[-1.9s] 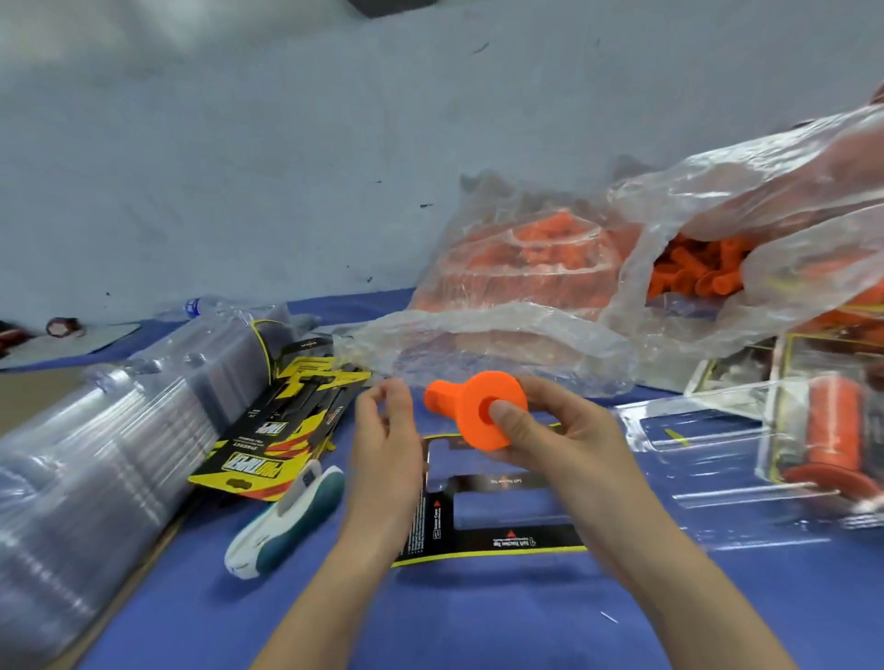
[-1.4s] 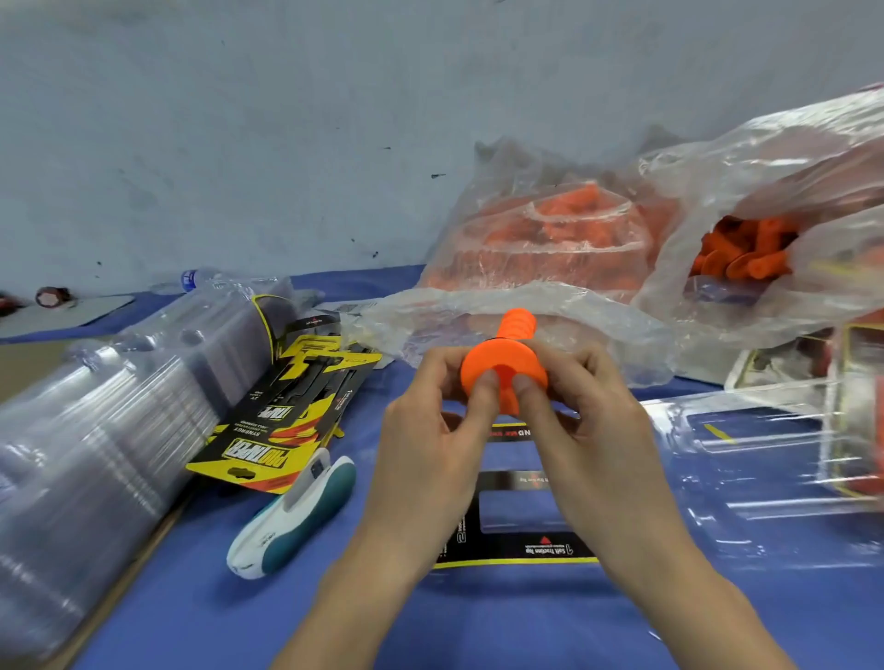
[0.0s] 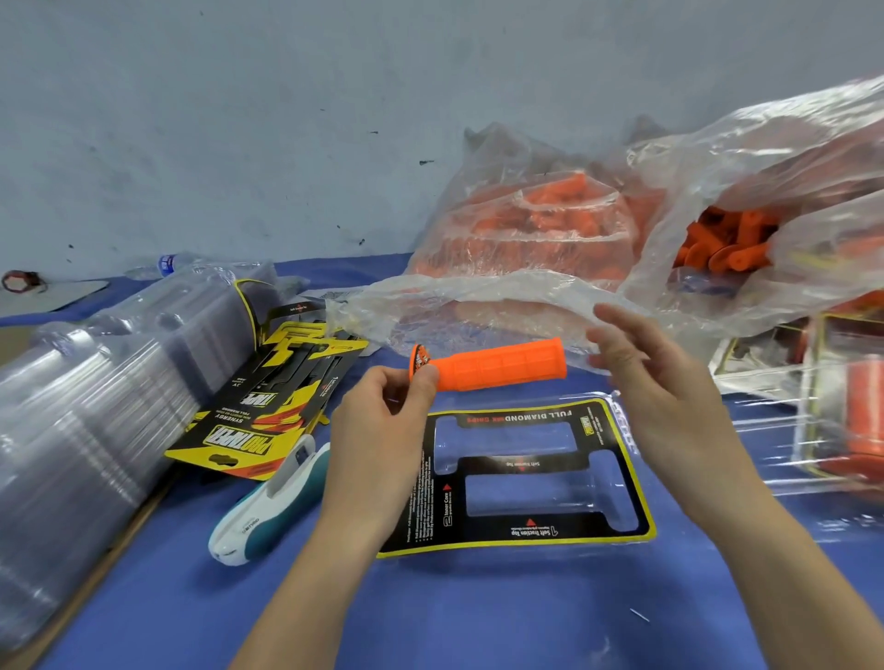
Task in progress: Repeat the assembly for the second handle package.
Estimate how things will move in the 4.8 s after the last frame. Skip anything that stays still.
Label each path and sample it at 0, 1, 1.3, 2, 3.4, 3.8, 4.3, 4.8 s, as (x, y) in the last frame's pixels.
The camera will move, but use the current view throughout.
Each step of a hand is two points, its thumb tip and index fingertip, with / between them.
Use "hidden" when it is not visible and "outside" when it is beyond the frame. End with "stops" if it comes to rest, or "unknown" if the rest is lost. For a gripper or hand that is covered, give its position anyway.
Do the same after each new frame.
orange handlebar grip: (490, 366) (508, 436) stops
orange handlebar grip: hidden hidden hidden hidden hidden (762, 230) (591, 314) (576, 353)
left hand: (430, 361)/(430, 392) (448, 411)/(442, 461) (452, 412)/(440, 451) (459, 360)/(453, 392) (663, 257)/(651, 262) (760, 222)/(751, 225) (619, 298)/(601, 302) (573, 347)/(603, 332)
right hand: (604, 328)/(585, 309) (597, 406)/(591, 404) (596, 407)/(591, 404) (671, 323)/(661, 306) (815, 304)/(800, 286) (841, 287)/(821, 279) (627, 314)/(635, 314) (626, 347)/(599, 335)

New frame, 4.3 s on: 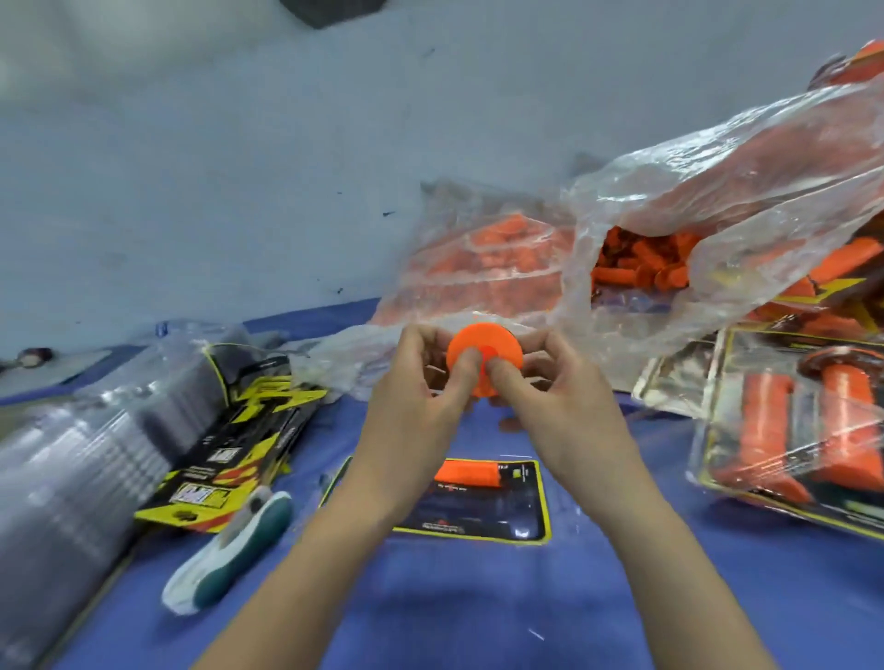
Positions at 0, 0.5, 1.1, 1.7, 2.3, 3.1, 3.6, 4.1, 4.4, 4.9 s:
orange handlebar grip: (483, 356) (449, 398) (477, 462) (496, 517) (454, 525) stops
clear blister pack with black and yellow card: (453, 497) (453, 497) (453, 497) (453, 497) (453, 497) (453, 497) (458, 500) (448, 500) (449, 496) (438, 481)
left hand: (478, 347)/(467, 351) (404, 402)/(437, 385) (459, 473)/(480, 430) (487, 522)/(507, 487) (541, 568)/(549, 546) (408, 482)/(422, 465) (305, 525)/(302, 562) (307, 520)/(305, 561) (309, 520)/(306, 557) (427, 583)/(427, 551)
right hand: (489, 359)/(495, 359) (464, 395)/(441, 386) (525, 427)/(511, 414) (544, 465)/(532, 454) (542, 471)/(528, 470) (562, 488)/(535, 507) (677, 517)/(722, 523) (548, 498)/(542, 470) (504, 618)/(485, 558) (516, 573)/(481, 552)

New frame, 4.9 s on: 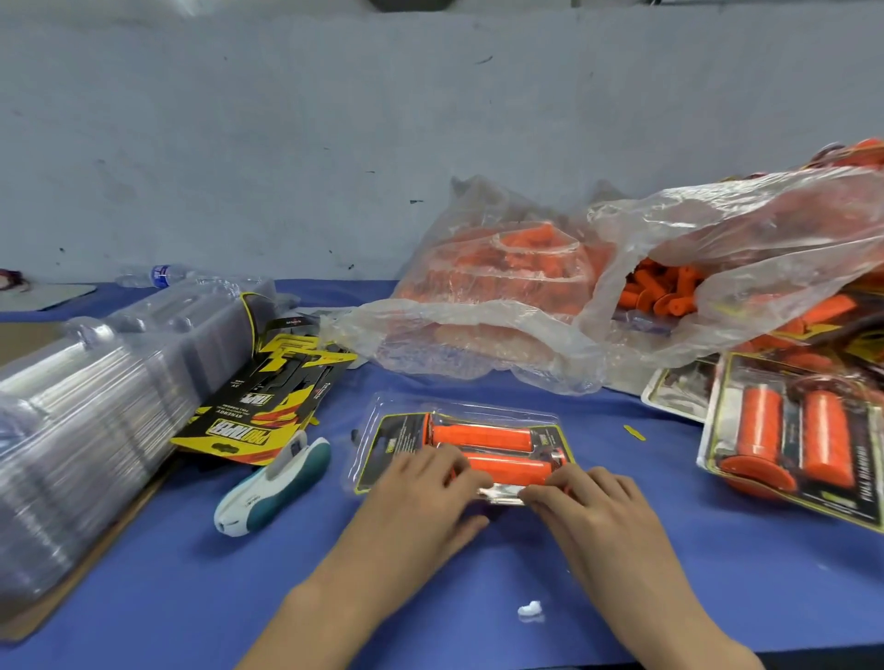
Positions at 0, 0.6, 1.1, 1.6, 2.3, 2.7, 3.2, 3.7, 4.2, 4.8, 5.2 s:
orange handlebar grip: (479, 437) (496, 436) (496, 428) (455, 424) (458, 448) (429, 444) (475, 451) (494, 465) (511, 458) (516, 458) (514, 446)
orange handlebar grip: (504, 470) (523, 466) (540, 449) (500, 425) (493, 424) (439, 419) (457, 417) (463, 433) (467, 436) (469, 445) (468, 448)
clear blister pack with black and yellow card: (464, 450) (491, 452) (508, 450) (476, 457) (496, 464) (457, 442) (491, 437) (506, 445) (509, 443) (508, 454) (497, 445)
left hand: (482, 523)/(483, 496) (446, 498)/(452, 498) (460, 504)/(441, 513) (443, 506)/(452, 506) (467, 511)/(476, 509) (487, 496)/(484, 495) (439, 485)/(437, 484) (477, 510)/(470, 507) (474, 509)/(471, 511) (436, 495)/(436, 492) (464, 508)/(460, 503)
right hand: (552, 526)/(529, 503) (560, 504)/(557, 501) (511, 515)/(514, 502) (573, 517)/(505, 505) (555, 471)/(547, 444) (497, 526)/(506, 515) (582, 500)/(570, 487) (521, 521)/(509, 512) (498, 524)/(492, 509) (531, 510)/(518, 515) (490, 531)/(487, 521)

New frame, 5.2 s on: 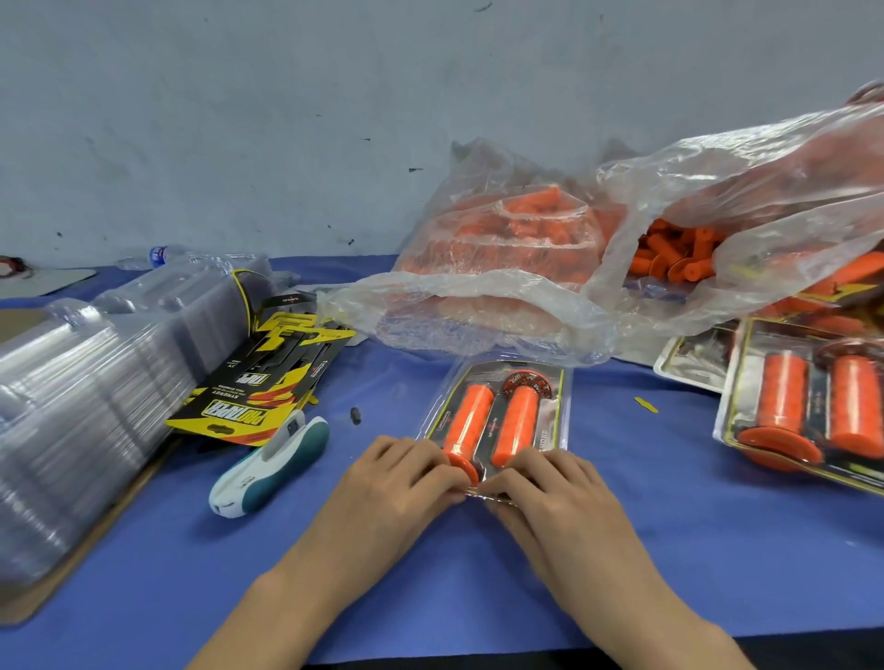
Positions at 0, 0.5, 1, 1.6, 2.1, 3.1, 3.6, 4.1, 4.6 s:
orange handlebar grip: (518, 421) (522, 417) (515, 417) (472, 417) (514, 407) (503, 421) (520, 410) stops
orange handlebar grip: (468, 424) (472, 430) (472, 436) (489, 454) (538, 437) (547, 453) (557, 446) stops
clear blister pack with black and yellow card: (497, 421) (501, 419) (499, 424) (453, 437) (501, 427) (506, 455) (520, 438) (523, 431) (526, 426)
white and teal stapler: (269, 466) (269, 466) (269, 466) (269, 466) (269, 466) (269, 466) (269, 466) (309, 449) (376, 486)
left hand: (464, 487)/(461, 481) (466, 481)/(457, 483) (485, 505)/(470, 503) (494, 482)/(482, 485) (428, 468)/(422, 476) (459, 398)/(462, 401) (412, 395)/(427, 386) (315, 457)/(292, 415) (367, 415)/(397, 428)
right hand: (492, 509)/(488, 500) (494, 491)/(499, 496) (495, 508)/(494, 502) (528, 506)/(517, 478) (615, 471)/(601, 461) (501, 524)/(490, 523) (504, 511)/(484, 502) (526, 514)/(468, 483) (528, 499)/(470, 466)

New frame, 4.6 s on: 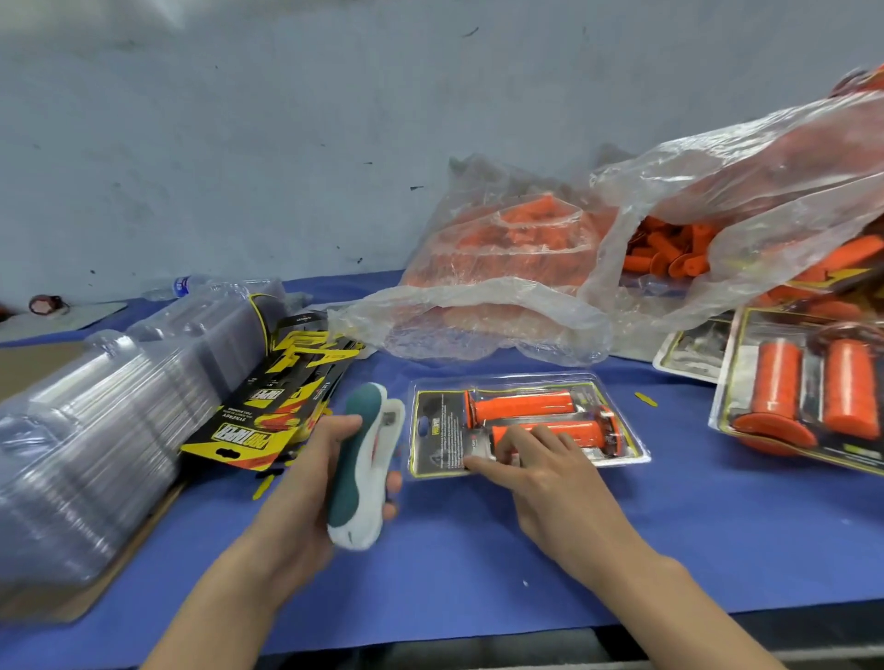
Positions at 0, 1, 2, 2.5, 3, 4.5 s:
orange handlebar grip: (521, 406) (518, 409) (525, 408) (494, 420) (459, 417) (448, 432)
orange handlebar grip: (552, 435) (544, 440) (560, 443) (537, 440) (504, 407) (446, 400)
clear blister pack with black and yellow card: (525, 424) (518, 427) (528, 428) (502, 444) (484, 447) (466, 427)
white and teal stapler: (365, 466) (418, 500) (418, 509) (321, 452) (290, 484) (290, 484)
left hand: (373, 419)/(402, 430) (449, 432)/(472, 477) (450, 440)/(472, 491) (337, 444)/(299, 414) (422, 475)/(428, 484) (416, 448)/(424, 458)
right hand: (531, 493)/(473, 464) (500, 477)/(466, 466) (481, 482)/(458, 426) (457, 494)/(450, 497) (584, 464)/(531, 462) (515, 480)/(503, 479)

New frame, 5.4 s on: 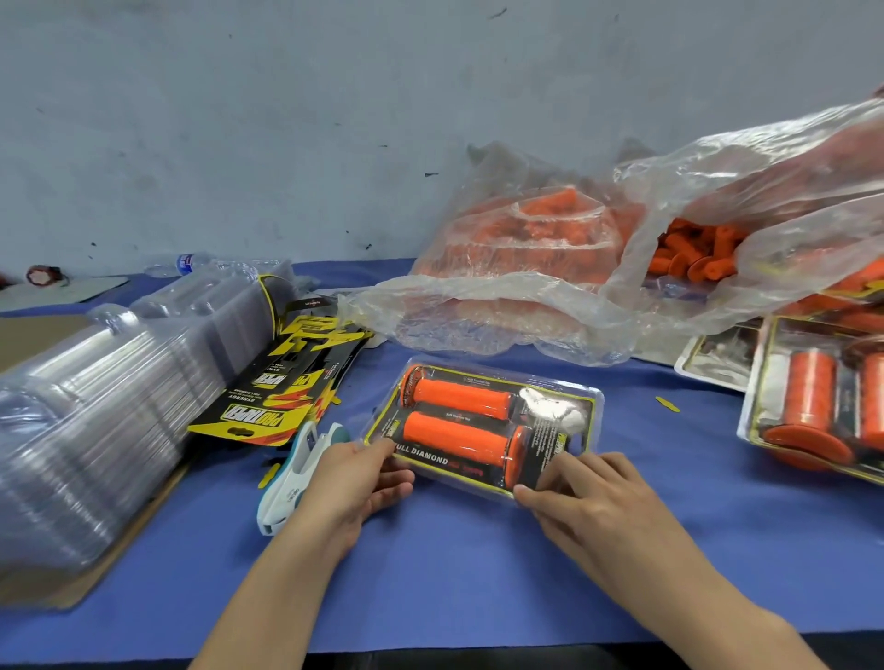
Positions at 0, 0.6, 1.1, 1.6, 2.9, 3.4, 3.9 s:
orange handlebar grip: (460, 439) (461, 441) (479, 437) (482, 439) (494, 440) stops
orange handlebar grip: (459, 397) (459, 395) (459, 403) (460, 403) (482, 406) (489, 402) (488, 402)
clear blister pack with black and yellow card: (483, 427) (482, 427) (494, 423) (497, 423) (519, 429) stops
white and teal stapler: (297, 475) (297, 475) (297, 475) (297, 475) (330, 450) (402, 530) (438, 504)
left hand: (393, 445)/(401, 455) (391, 444)/(398, 457) (397, 456)/(415, 476) (374, 442)/(392, 449) (355, 458)/(306, 427) (429, 464)/(456, 497) (461, 441)/(485, 485)
right hand: (540, 517)/(523, 501) (545, 523)/(530, 507) (599, 485)/(574, 466) (612, 494)/(577, 465) (571, 484)/(501, 448) (548, 481)/(497, 445) (541, 473)/(494, 447)

